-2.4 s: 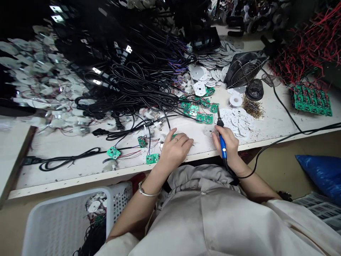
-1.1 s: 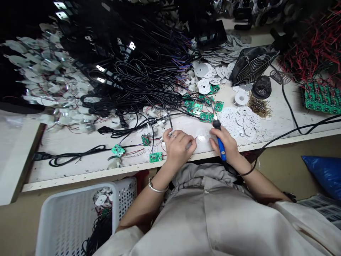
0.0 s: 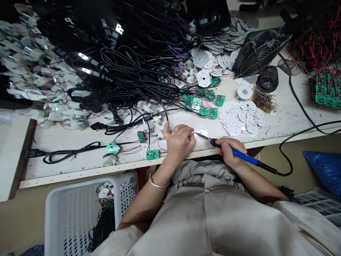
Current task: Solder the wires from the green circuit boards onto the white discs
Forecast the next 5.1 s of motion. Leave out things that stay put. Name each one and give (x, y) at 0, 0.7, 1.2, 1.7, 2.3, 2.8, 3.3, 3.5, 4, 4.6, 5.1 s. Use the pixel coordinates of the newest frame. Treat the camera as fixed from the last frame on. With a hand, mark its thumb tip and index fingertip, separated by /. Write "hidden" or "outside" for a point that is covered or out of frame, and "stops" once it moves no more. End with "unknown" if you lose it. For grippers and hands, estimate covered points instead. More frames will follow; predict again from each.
blue soldering iron: (235, 152) (235, 151) (251, 153) (300, 142) (292, 137) (271, 147) (221, 151) (221, 151) (243, 152) (240, 151) (239, 151)
left hand: (191, 133)/(192, 138) (191, 133)/(192, 138) (191, 134)/(192, 138) (193, 133)/(193, 134) (194, 133)/(193, 134) (196, 134)/(195, 137) (197, 136)/(197, 139) (196, 138)/(196, 139) stops
right hand: (222, 143)/(215, 143) (221, 141)/(214, 141) (242, 138)/(231, 137) (304, 126)/(289, 125) (288, 120)/(278, 118) (261, 133)/(257, 126) (209, 147)/(205, 138) (208, 147)/(204, 140) (231, 143)/(220, 145) (226, 142)/(217, 144) (225, 142)/(217, 144)

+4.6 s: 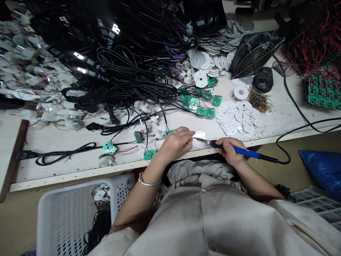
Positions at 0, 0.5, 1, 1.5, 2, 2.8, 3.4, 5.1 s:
blue soldering iron: (237, 150) (236, 150) (235, 153) (211, 157) (215, 159) (215, 160) (215, 160) (237, 160)
left hand: (191, 139)/(194, 141) (191, 139)/(193, 142) (191, 139)/(193, 141) (191, 138)/(192, 138) (101, 126)/(104, 125) (75, 137)/(73, 135) (56, 126)/(61, 126) (194, 139)/(195, 141)
right hand: (223, 142)/(214, 144) (222, 141)/(214, 144) (223, 147)/(218, 138) (204, 149)/(200, 142) (205, 150)/(202, 143) (205, 151)/(203, 144) (205, 151)/(202, 144) (224, 151)/(218, 147)

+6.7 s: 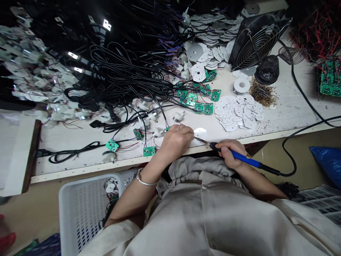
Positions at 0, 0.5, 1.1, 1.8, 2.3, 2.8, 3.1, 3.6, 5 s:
blue soldering iron: (235, 154) (223, 151) (215, 153) (215, 153) (227, 151) (240, 153) (238, 151) (239, 153) (228, 129)
green circuit board with wires: (168, 129) (168, 129) (173, 130) hidden hidden (158, 133) stops
left hand: (191, 135)/(192, 139) (193, 136)/(193, 139) (174, 140)/(174, 133) (194, 136)/(194, 135) (192, 137)/(192, 139) (192, 137)/(192, 139) (192, 137)/(192, 139) (191, 137)/(192, 140) (170, 132)/(172, 131)
right hand: (221, 147)/(215, 148) (212, 146)/(209, 138) (205, 146)/(201, 139) (206, 145)/(201, 138) (216, 148)/(211, 141) (226, 143)/(219, 144) (224, 142)/(217, 144) (225, 143)/(218, 144) (215, 125)/(219, 113)

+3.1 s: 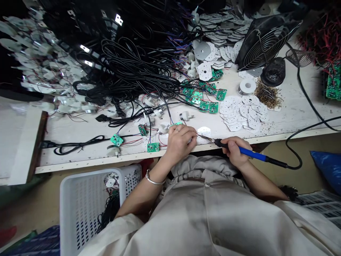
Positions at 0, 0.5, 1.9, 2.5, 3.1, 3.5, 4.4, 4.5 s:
blue soldering iron: (242, 150) (243, 152) (233, 128) (220, 136) (222, 133) (222, 135) (297, 131) (297, 131)
white LED disc: hidden hidden (223, 118) (213, 128) (212, 128) (208, 125) (211, 127) (211, 127)
green circuit board with wires: hidden hidden hidden (201, 125) (200, 116) stops
left hand: (196, 135)/(196, 137) (195, 135)/(196, 137) (175, 129)/(177, 128) (206, 131)/(198, 120) (195, 137)/(197, 136) (193, 134)/(195, 135) (198, 132)/(196, 133) (198, 132)/(197, 133)
right hand: (228, 141)/(221, 143) (229, 142)/(222, 143) (220, 124)/(225, 112) (214, 134)/(210, 122) (215, 132)/(214, 120) (216, 132)/(216, 119) (295, 113)/(284, 112) (294, 113)/(283, 111)

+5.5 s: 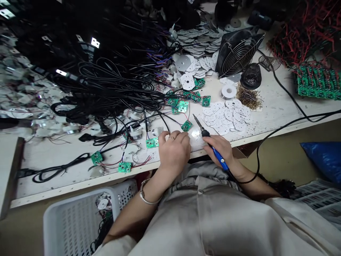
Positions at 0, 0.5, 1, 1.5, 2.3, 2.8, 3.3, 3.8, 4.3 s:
blue soldering iron: (216, 152) (240, 153) (234, 151) (233, 153) (214, 154) (240, 153) (236, 154) stops
right hand: (206, 147)/(202, 140) (228, 143)/(219, 144) (221, 142)/(212, 144) (218, 145)/(211, 147) (204, 148)/(201, 141) (228, 145)/(220, 143) (222, 146)/(214, 147) stops

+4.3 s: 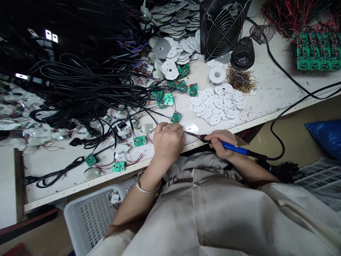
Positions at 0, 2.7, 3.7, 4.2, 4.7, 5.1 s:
blue soldering iron: (225, 145) (206, 147) (202, 148) (211, 148) (221, 147) (220, 147)
white LED disc: (191, 130) (186, 137) (181, 130) stops
left hand: (181, 131)/(182, 135) (28, 148)/(39, 148) (176, 134)/(177, 137) (178, 134)/(179, 138) stops
right hand: (212, 139)/(204, 140) (197, 145)/(194, 135) (194, 143)/(188, 135) unknown

